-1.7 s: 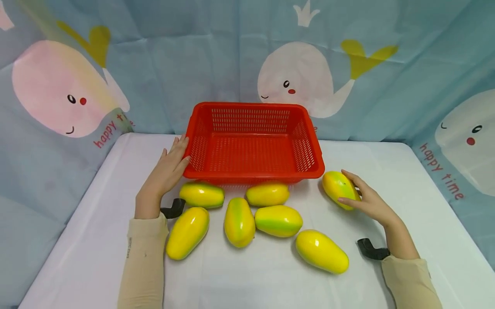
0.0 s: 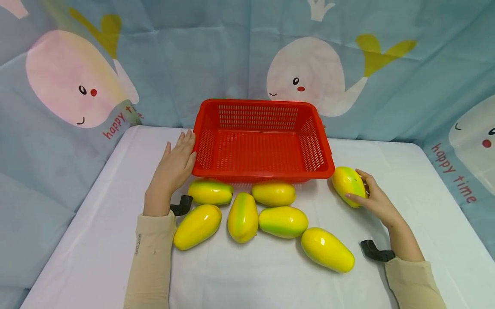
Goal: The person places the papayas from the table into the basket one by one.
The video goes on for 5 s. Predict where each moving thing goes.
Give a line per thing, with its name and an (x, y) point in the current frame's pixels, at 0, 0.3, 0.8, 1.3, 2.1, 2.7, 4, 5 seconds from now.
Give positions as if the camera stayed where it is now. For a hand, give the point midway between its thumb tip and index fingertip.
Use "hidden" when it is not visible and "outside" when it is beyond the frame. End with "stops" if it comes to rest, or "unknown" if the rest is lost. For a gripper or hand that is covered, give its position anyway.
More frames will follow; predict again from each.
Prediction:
yellow-green papaya: (349, 186) (352, 184) (357, 167) (345, 151) (303, 147) (287, 154) (282, 162) (287, 161)
right hand: (350, 181) (353, 179) (359, 163) (345, 147) (299, 145) (282, 153) (278, 158) (291, 153)

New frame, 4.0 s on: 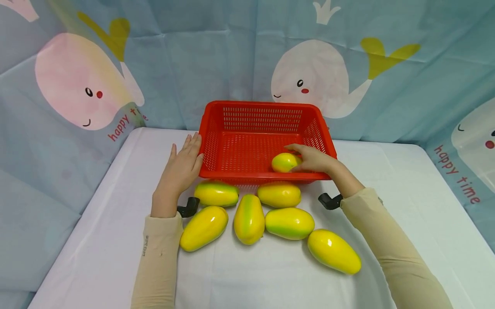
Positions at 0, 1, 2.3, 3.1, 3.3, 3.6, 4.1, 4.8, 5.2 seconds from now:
right hand: (283, 160) (297, 154) (341, 226) (327, 244) (326, 244) (324, 247) (325, 246) (326, 243) (328, 240)

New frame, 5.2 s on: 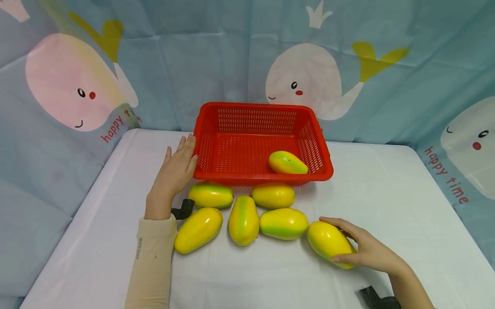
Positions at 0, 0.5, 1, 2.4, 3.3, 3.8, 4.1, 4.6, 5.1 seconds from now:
yellow-green papaya: (332, 245) (334, 240) (331, 211) (288, 162) (265, 150) (259, 155) (257, 158) (255, 161) (255, 162)
right hand: (322, 240) (325, 233) (325, 206) (281, 156) (259, 142) (251, 150) (250, 155) (248, 160) (248, 160)

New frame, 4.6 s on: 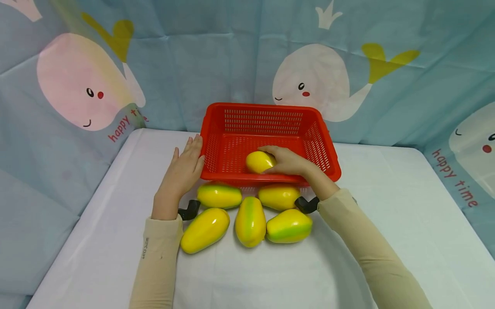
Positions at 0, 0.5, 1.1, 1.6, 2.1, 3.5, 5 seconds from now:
yellow-green papaya: (288, 226) (288, 226) (288, 226) (288, 226) (288, 226) (288, 226) (290, 238)
right hand: (255, 161) (255, 161) (257, 161) (268, 159) (287, 165) (300, 215) (287, 242)

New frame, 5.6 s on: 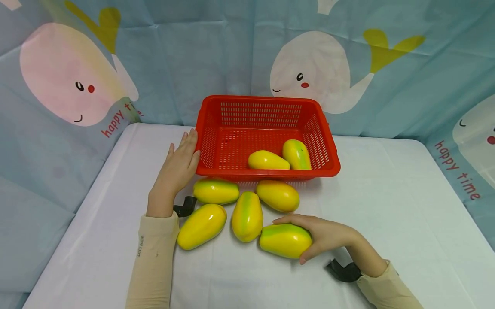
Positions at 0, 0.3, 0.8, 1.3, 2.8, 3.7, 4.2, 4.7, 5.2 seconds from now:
yellow-green papaya: (285, 240) (286, 241) (287, 239) (289, 233) (287, 208) (271, 188) (261, 171) (251, 160) (246, 149)
right hand: (281, 244) (281, 245) (282, 244) (285, 236) (284, 211) (268, 191) (256, 174) (245, 161) (240, 148)

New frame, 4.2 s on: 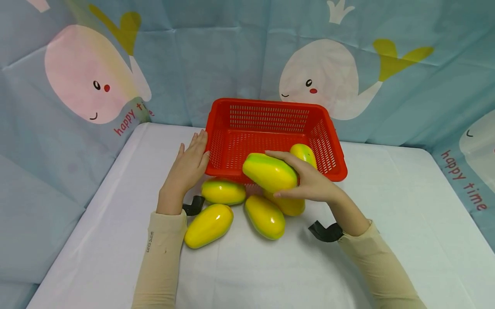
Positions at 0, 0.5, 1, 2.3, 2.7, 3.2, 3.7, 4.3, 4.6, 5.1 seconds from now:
yellow-green papaya: (270, 173) (260, 162) (255, 151) (243, 160) stops
right hand: (265, 175) (254, 162) (250, 150) (239, 156) (241, 156) (249, 155) (276, 165) (302, 192) (299, 200) (298, 200)

